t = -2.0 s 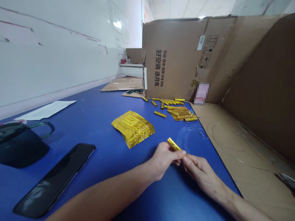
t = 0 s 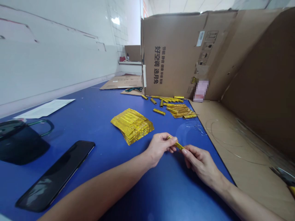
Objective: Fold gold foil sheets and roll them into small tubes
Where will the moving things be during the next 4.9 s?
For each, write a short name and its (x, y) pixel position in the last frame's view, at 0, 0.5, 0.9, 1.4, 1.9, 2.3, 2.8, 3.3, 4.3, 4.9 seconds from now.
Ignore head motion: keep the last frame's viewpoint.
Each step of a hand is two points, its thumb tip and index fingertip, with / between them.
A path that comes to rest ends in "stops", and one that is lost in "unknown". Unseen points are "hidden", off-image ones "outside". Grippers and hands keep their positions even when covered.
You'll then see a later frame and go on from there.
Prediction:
folded gold foil sheet: (177, 145) (177, 146) (178, 148) (180, 152) (177, 148) (177, 146) (177, 143) (175, 143) (179, 151) (175, 145)
left hand: (180, 140)/(177, 144) (183, 143)/(178, 145) (183, 144)/(179, 146) (182, 148)/(178, 151) (179, 140)/(174, 144) (173, 138)/(172, 141) (174, 137)/(172, 135) (184, 146)/(179, 147) (182, 142)/(176, 148) (174, 136)/(170, 140)
right hand: (183, 150)/(185, 162) (182, 152)/(183, 163) (182, 152)/(183, 163) (179, 156)/(183, 165) (179, 155)/(187, 167) (182, 153)/(187, 162) (182, 150)/(186, 161) (182, 151)/(183, 163) (177, 155)/(182, 166) (181, 149)/(185, 161)

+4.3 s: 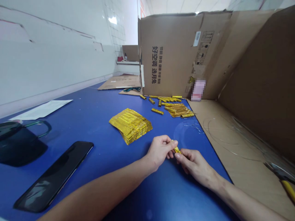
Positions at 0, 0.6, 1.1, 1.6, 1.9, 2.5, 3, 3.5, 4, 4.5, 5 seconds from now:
folded gold foil sheet: (176, 149) (173, 143) (180, 148) (180, 150) (181, 150) (175, 141) (174, 143) (172, 144) (176, 148) (174, 144) (174, 145)
left hand: (179, 141)/(173, 147) (172, 135)/(168, 139) (180, 150)/(178, 152) (181, 152)/(180, 157) (182, 150)/(178, 155) (172, 132)/(167, 141) (171, 135)/(168, 143) (177, 146)/(175, 147) (180, 147)/(177, 151) (174, 137)/(172, 143) (173, 141)/(173, 138)
right hand: (175, 153)/(180, 164) (179, 147)/(182, 159) (184, 142)/(187, 153) (182, 145)/(185, 158) (184, 142)/(188, 157) (185, 140)/(189, 156) (182, 148)/(184, 156) (179, 148)/(180, 156) (177, 153)/(180, 162) (179, 150)/(187, 161) (179, 148)/(185, 160)

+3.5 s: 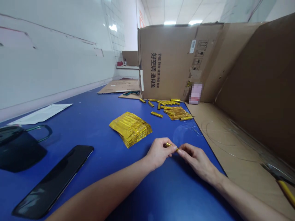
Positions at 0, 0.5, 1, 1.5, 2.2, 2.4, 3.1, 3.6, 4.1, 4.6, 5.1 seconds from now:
folded gold foil sheet: (172, 147) (176, 150) (174, 146) (174, 147) (174, 146) (174, 149) (178, 158) (175, 150) (180, 149) (181, 153) (181, 154)
left hand: (177, 148)/(175, 150) (180, 149)/(177, 153) (174, 140)/(172, 145) (173, 143)/(172, 141) (180, 144)/(174, 150) (174, 137)/(170, 149) (181, 146)/(174, 160) (176, 138)/(172, 150) (181, 147)/(176, 149) (181, 155)/(179, 160) (181, 154)/(177, 159)
right hand: (179, 150)/(180, 158) (177, 155)/(180, 164) (179, 152)/(187, 163) (179, 150)/(185, 162) (177, 152)/(181, 164) (177, 153)/(185, 164) (174, 159)/(181, 173) (177, 154)/(183, 169) (183, 144)/(187, 157) (179, 152)/(188, 162) (182, 147)/(187, 165)

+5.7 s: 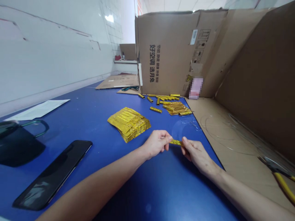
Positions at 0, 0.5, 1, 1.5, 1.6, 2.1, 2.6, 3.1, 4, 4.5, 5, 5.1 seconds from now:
left hand: (174, 137)/(170, 142) (168, 130)/(168, 135) (171, 131)/(169, 136) (175, 142)/(175, 136) (174, 140)/(175, 134) (171, 131)/(169, 138) (173, 134)/(171, 135) (171, 142)/(173, 137) (175, 140)/(174, 134) (176, 143)/(180, 144) stops
right hand: (182, 137)/(185, 154) (183, 136)/(185, 152) (180, 140)/(184, 153) (184, 134)/(186, 148) (184, 135)/(186, 147) (184, 137)/(187, 134) (182, 138)/(185, 142) (181, 138)/(184, 142) (178, 142)/(182, 150) (181, 140)/(180, 137) (180, 140)/(182, 143) (180, 141)/(182, 144)

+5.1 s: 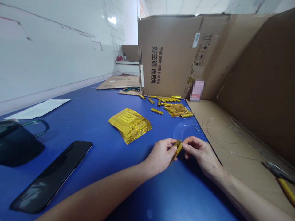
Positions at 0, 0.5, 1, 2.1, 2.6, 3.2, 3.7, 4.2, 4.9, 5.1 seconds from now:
folded gold foil sheet: (177, 150) (179, 152) (180, 155) (180, 155) (182, 153) (182, 152) (183, 153) (182, 142) (181, 139) (179, 140)
left hand: (178, 148)/(182, 145) (181, 151)/(184, 149) (183, 153)/(191, 154) (177, 164)/(188, 159) (177, 166)/(186, 155) (178, 160)/(189, 150) (187, 165)/(194, 152) (183, 149)/(188, 138) (175, 136)/(171, 135) (175, 138)/(173, 136)
right hand: (183, 144)/(184, 147) (181, 145)/(185, 149) (184, 144)/(187, 147) (183, 145)/(186, 148) (184, 143)/(186, 146) (183, 144)/(181, 144) (186, 142)/(185, 142) (189, 139)/(187, 135) (186, 142)/(186, 138) (184, 146)/(182, 139)

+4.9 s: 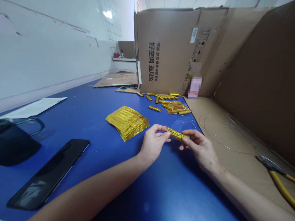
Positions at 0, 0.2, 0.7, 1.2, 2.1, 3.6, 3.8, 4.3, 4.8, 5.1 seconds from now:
folded gold foil sheet: (177, 135) (175, 136) (174, 139) (174, 140) (174, 141) (179, 140) (179, 140) (178, 146) stops
left hand: (171, 133)/(167, 132) (171, 134)/(170, 132) (173, 137)/(171, 137) (174, 139)/(171, 140) (173, 139)/(171, 137) (177, 145)/(181, 137) (173, 144)/(179, 140) (179, 141)/(182, 143) (178, 139)/(182, 140) (178, 143)/(182, 143)
right hand: (182, 138)/(183, 134) (180, 142)/(178, 136) (180, 142)/(176, 139) (182, 144)/(175, 139) (182, 142)/(176, 142) (180, 143)/(177, 139) (180, 142)/(178, 139) (180, 151)/(179, 139) (181, 154)/(179, 138) (181, 154)/(180, 139)

